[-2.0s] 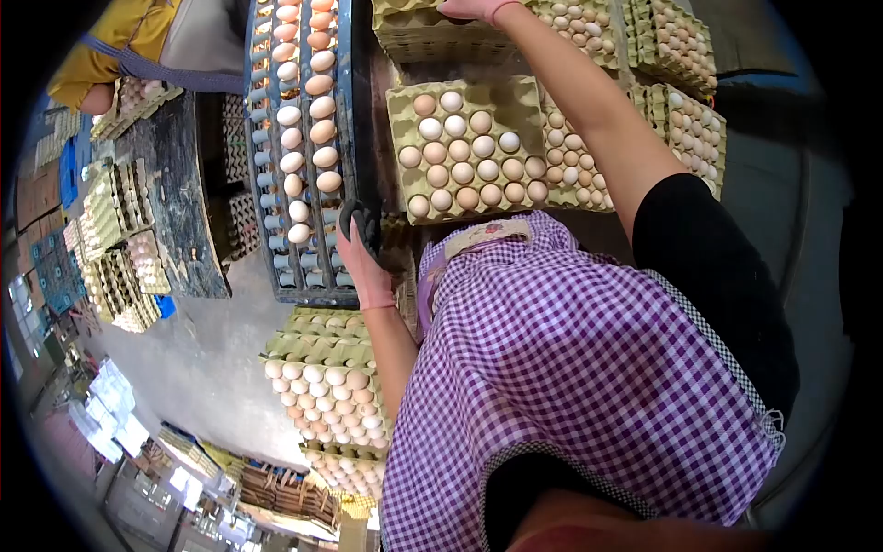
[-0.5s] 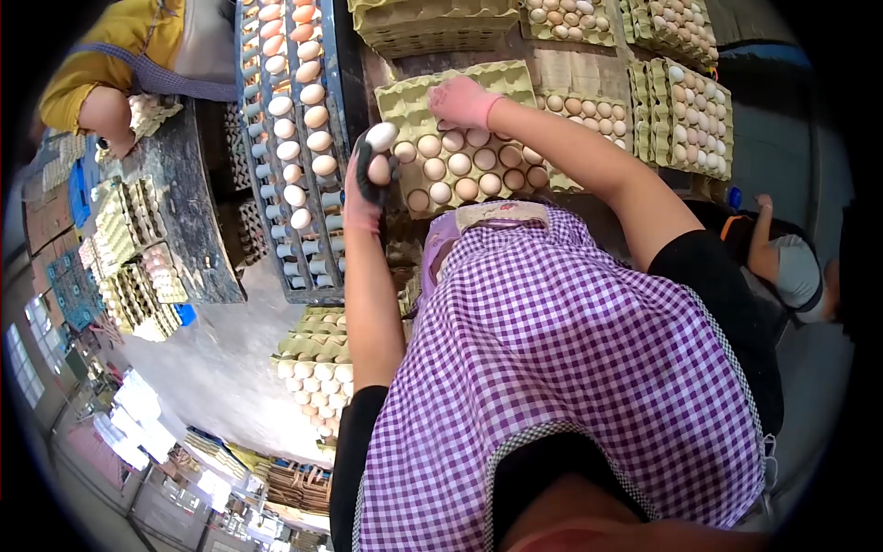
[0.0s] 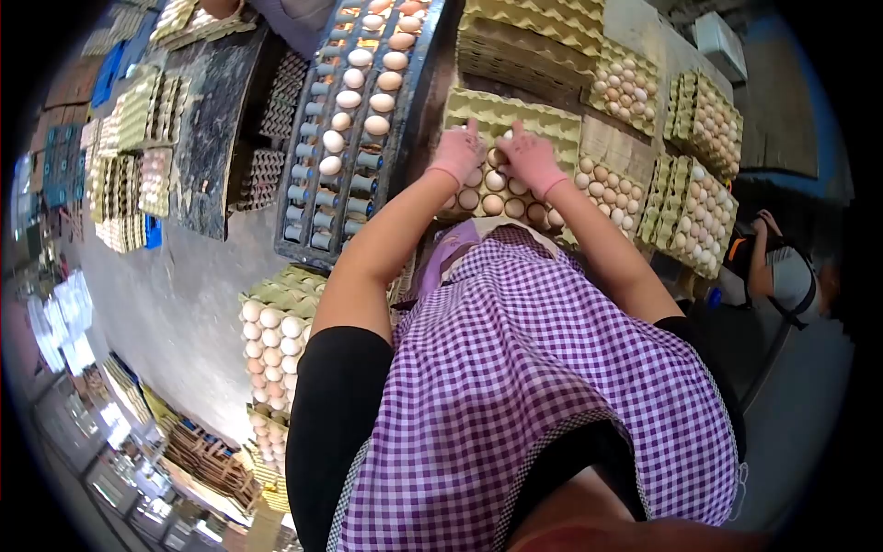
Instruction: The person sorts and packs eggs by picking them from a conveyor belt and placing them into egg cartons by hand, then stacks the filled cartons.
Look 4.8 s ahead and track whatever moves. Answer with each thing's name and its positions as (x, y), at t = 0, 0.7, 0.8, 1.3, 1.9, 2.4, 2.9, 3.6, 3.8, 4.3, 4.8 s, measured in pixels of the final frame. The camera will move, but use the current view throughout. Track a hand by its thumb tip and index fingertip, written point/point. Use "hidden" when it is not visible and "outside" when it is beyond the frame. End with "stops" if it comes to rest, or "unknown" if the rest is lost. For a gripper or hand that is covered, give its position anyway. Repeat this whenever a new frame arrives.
handful of white and brown eggs: (459, 138) (345, 202) (341, 212) hidden hidden hidden hidden hidden hidden hidden hidden
handful of mixed eggs: (510, 142) (364, 155) (349, 172) hidden hidden hidden hidden hidden hidden hidden hidden
handful of pale eggs: hidden hidden hidden (458, 159) (458, 159) (464, 173) (483, 173) (329, 160) (302, 157) (306, 156) hidden
handful of white and brown eggs: (525, 152) (525, 152) (525, 152) (525, 152) (526, 155) (527, 162) (558, 174) (359, 132) (311, 125) (313, 107) hidden
left hand: (483, 146)/(470, 142) (357, 198)/(336, 199) (348, 206)/(323, 206) (366, 177)/(339, 173) (451, 137)/(450, 131) (475, 182)/(469, 158) (497, 189)/(499, 166) (332, 164)/(312, 162) (306, 152)/(292, 156) (298, 162)/(285, 167) (465, 207)/(465, 184)
right hand: (504, 161)/(502, 144) (366, 162)/(356, 137) (349, 164)/(331, 144) (426, 207)/(410, 186) (528, 142)/(529, 128) (529, 172)/(518, 152) (564, 169)/(552, 152) (357, 145)/(346, 118) (302, 133)/(293, 116) (309, 93)/(307, 69) (548, 172)/(554, 157)

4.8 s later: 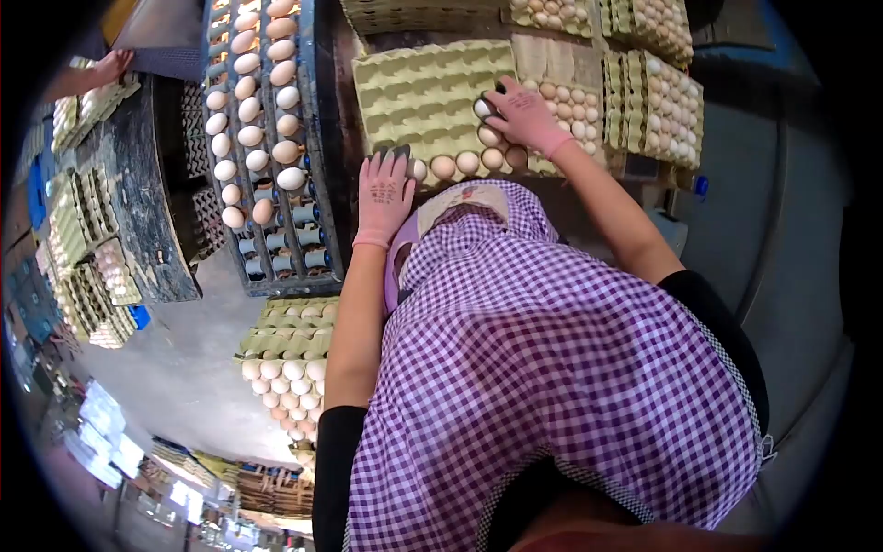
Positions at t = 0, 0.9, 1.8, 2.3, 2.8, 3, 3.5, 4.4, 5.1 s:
handful of pale eggs: (414, 170) (403, 171) (426, 166) (300, 237) (295, 215) hidden hidden hidden hidden
handful of mixed eggs: (490, 110) (520, 115) (470, 157) (295, 209) (279, 193) hidden hidden hidden hidden
cream egg: hidden hidden hidden hidden hidden hidden (490, 156) (440, 146) (442, 146)
pair of pale eggs: hidden hidden hidden hidden hidden (507, 151) (516, 139) (533, 154) (527, 137)
left hand: (411, 181)/(402, 157) (411, 170)/(402, 165) (443, 174)/(437, 163) (308, 230)/(285, 239) (260, 200)/(236, 209) (287, 183)/(263, 193) (491, 170)/(492, 143) (426, 137)/(441, 135) (425, 138)/(443, 138)
right hand: (489, 112)/(491, 93) (510, 107)/(500, 101) (474, 179)/(459, 155) (307, 211)/(286, 189) (252, 166)/(227, 146) (408, 80)/(401, 55) (515, 141)/(515, 121) (527, 163)/(530, 143) (515, 149)/(523, 127)

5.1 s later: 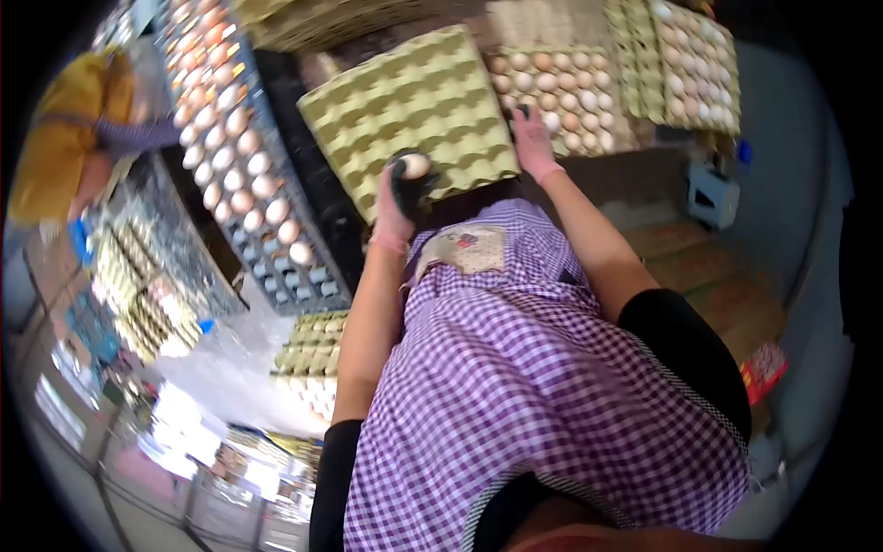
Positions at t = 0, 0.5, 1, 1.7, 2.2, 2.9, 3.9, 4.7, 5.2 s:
green pulp egg tray: (408, 121) (416, 123) (417, 82) outside outside outside stops
cream egg: (414, 166) (259, 233) hidden hidden hidden hidden hidden hidden hidden
handful of white and brown eggs: hidden hidden (341, 108) (341, 108) (341, 108) (341, 108) (342, 96) (310, 270) (312, 271)
handful of brown eggs: hidden hidden hidden (397, 69) (397, 69) (397, 69) (419, 46) (332, 170) (291, 206)
left hand: (393, 164)/(415, 155) (268, 230)/(247, 232) (235, 249)/(224, 262) (320, 228)/(294, 229) (343, 226)/(325, 217) (388, 211)/(380, 199) (365, 99)/(339, 82) (319, 273)/(294, 273) (326, 280)/(299, 279)
right hand: (513, 138)/(517, 112) (446, 166)/(440, 129) (435, 209)/(419, 171) (285, 5)/outside outside (391, 84)/(376, 44) (407, 66)/(394, 49) (319, 205)/(292, 194) (266, 260)/(242, 263)

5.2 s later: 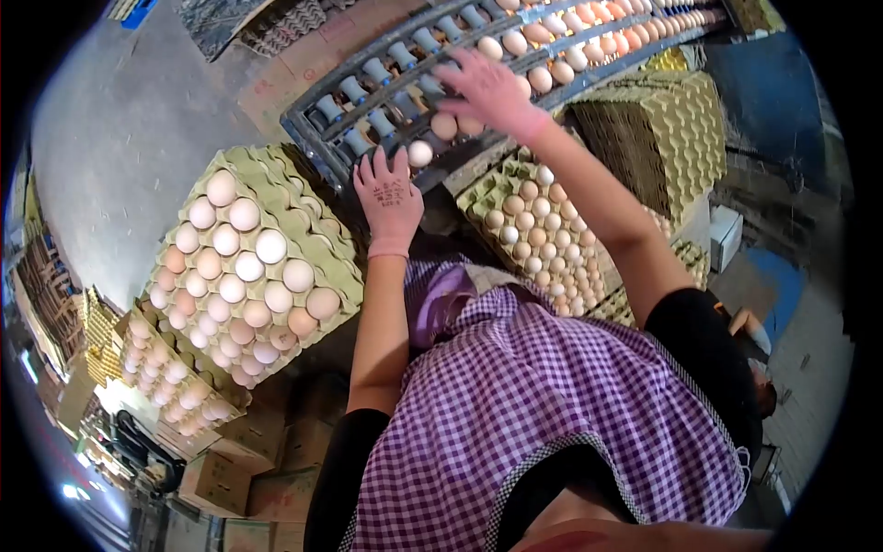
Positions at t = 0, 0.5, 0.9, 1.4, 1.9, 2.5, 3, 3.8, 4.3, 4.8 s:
handful of white and brown eggs: (403, 157) (433, 152) (433, 152) (433, 152) hidden hidden hidden hidden hidden hidden
handful of pale eggs: hidden (577, 170) (574, 176) (564, 185) (441, 134) (462, 112) hidden hidden hidden hidden
handful of mixed eggs: hidden (604, 205) (598, 221) (594, 201) (570, 137) (581, 120) hidden hidden hidden hidden
handful of pale eggs: hidden hidden hidden hidden hidden hidden (533, 174) (530, 189) (484, 171) (374, 181)
handful of mixed eggs: hidden hidden hidden hidden hidden hidden (551, 199) (577, 227) (551, 191) (414, 152)
left hand: (409, 183)/(399, 147) (574, 186)/(577, 155) (572, 194)/(580, 169) (567, 201)/(565, 169) (458, 149)/(425, 117) (470, 105)/(448, 74) (545, 187)/(555, 171) (536, 211)/(541, 201) (493, 191)/(482, 166) (386, 194)/(358, 177)
right hand: (441, 105)/(439, 72) (603, 195)/(617, 186) (589, 218)/(606, 210) (592, 201)/(590, 190) (559, 141)/(564, 122) (570, 122)/(576, 102) (559, 203)/(562, 189) (580, 230)/(590, 217) (554, 214)/(563, 182) (420, 164)/(406, 127)

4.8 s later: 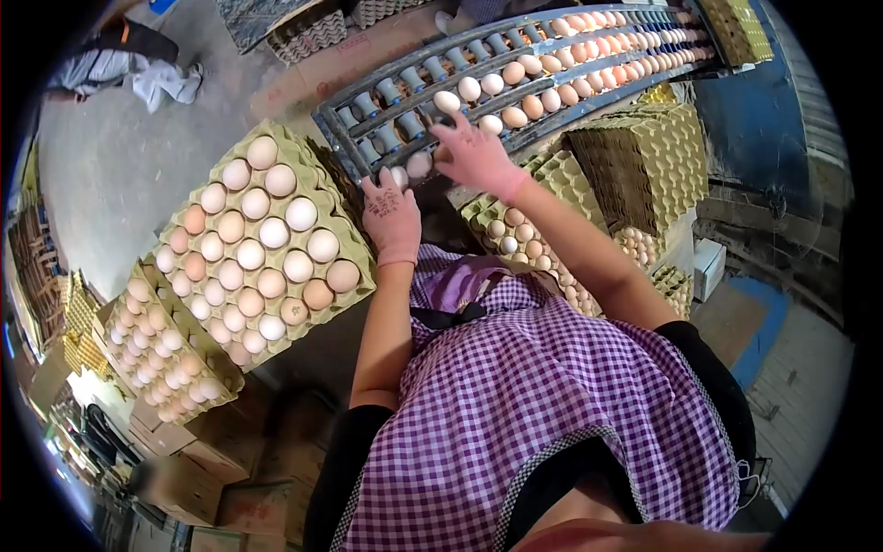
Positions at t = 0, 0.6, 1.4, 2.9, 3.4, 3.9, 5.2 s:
handful of pale eggs: (396, 179) (434, 152) hidden hidden hidden hidden hidden
handful of mixed eggs: (435, 157) (470, 143) hidden hidden hidden hidden hidden
handful of pale eggs: hidden hidden (519, 212) (500, 120) (433, 60) (479, 55) hidden
handful of mixed eggs: hidden hidden (605, 268) (557, 142) (480, 41) (523, 40) hidden
left hand: (408, 191)/(384, 172) (445, 125)/(418, 108) (533, 199)/(533, 180) (510, 131)/(492, 105) (446, 69)/(423, 58) (472, 80)/(454, 55) (545, 278)/(553, 263)
right hand: (444, 165)/(435, 130) (581, 199)/(591, 178) (600, 266)/(607, 257) (551, 155)/(557, 127) (475, 46)/(475, 35) (583, 98)/(591, 80) (592, 300)/(584, 290)

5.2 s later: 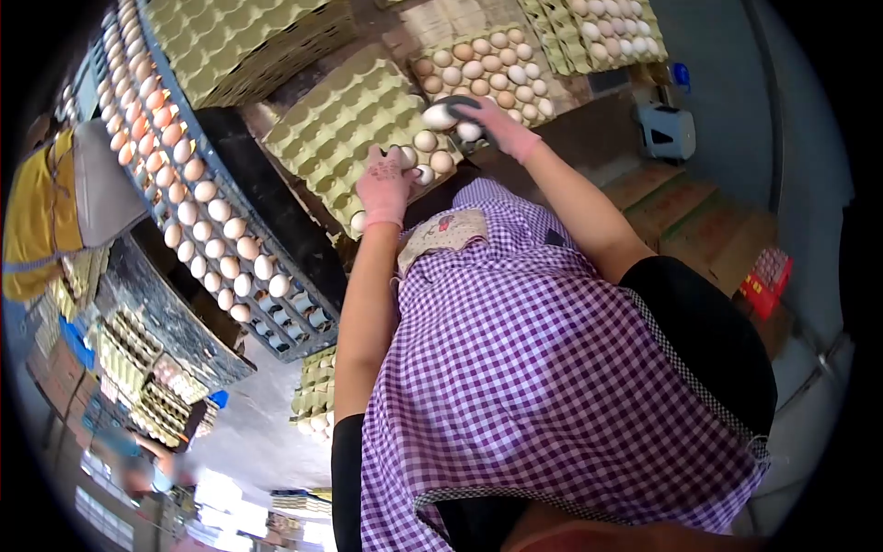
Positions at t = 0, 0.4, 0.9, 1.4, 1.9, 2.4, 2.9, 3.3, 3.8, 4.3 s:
pair of white eggs: (453, 123) (512, 118) (498, 121) hidden hidden hidden hidden hidden hidden hidden
white egg: (404, 157) (405, 155) (442, 168) (463, 136) hidden hidden hidden hidden hidden hidden
handful of pale eggs: hidden hidden hidden (388, 197) (379, 203) (351, 231) (353, 234) (300, 320) (303, 319) hidden
handful of white and brown eggs: (433, 150) (433, 150) (433, 150) (433, 150) (431, 153) (445, 157) (421, 170) (285, 293) (271, 291) hidden
white egg: hidden hidden hidden hidden hidden (378, 209) (378, 209) (378, 209) (378, 209) (382, 184)
left hand: (416, 173)/(398, 157) (407, 165)/(389, 152) (434, 174)/(432, 171) (388, 228)/(370, 212) (401, 201)/(390, 195) (347, 238)/(337, 226) (359, 235)/(350, 230) (310, 312)/(296, 317) (269, 312)/(257, 323) (261, 257)/(232, 274)
right hand: (453, 108)/(441, 106) (505, 124)/(519, 115) (468, 161)/(464, 136) (463, 148)/(462, 127) (430, 146)/(420, 128) (451, 164)/(439, 144) (434, 184)/(421, 169) (298, 299)/(273, 289) (239, 279)/(225, 289) (389, 215)/(372, 200)

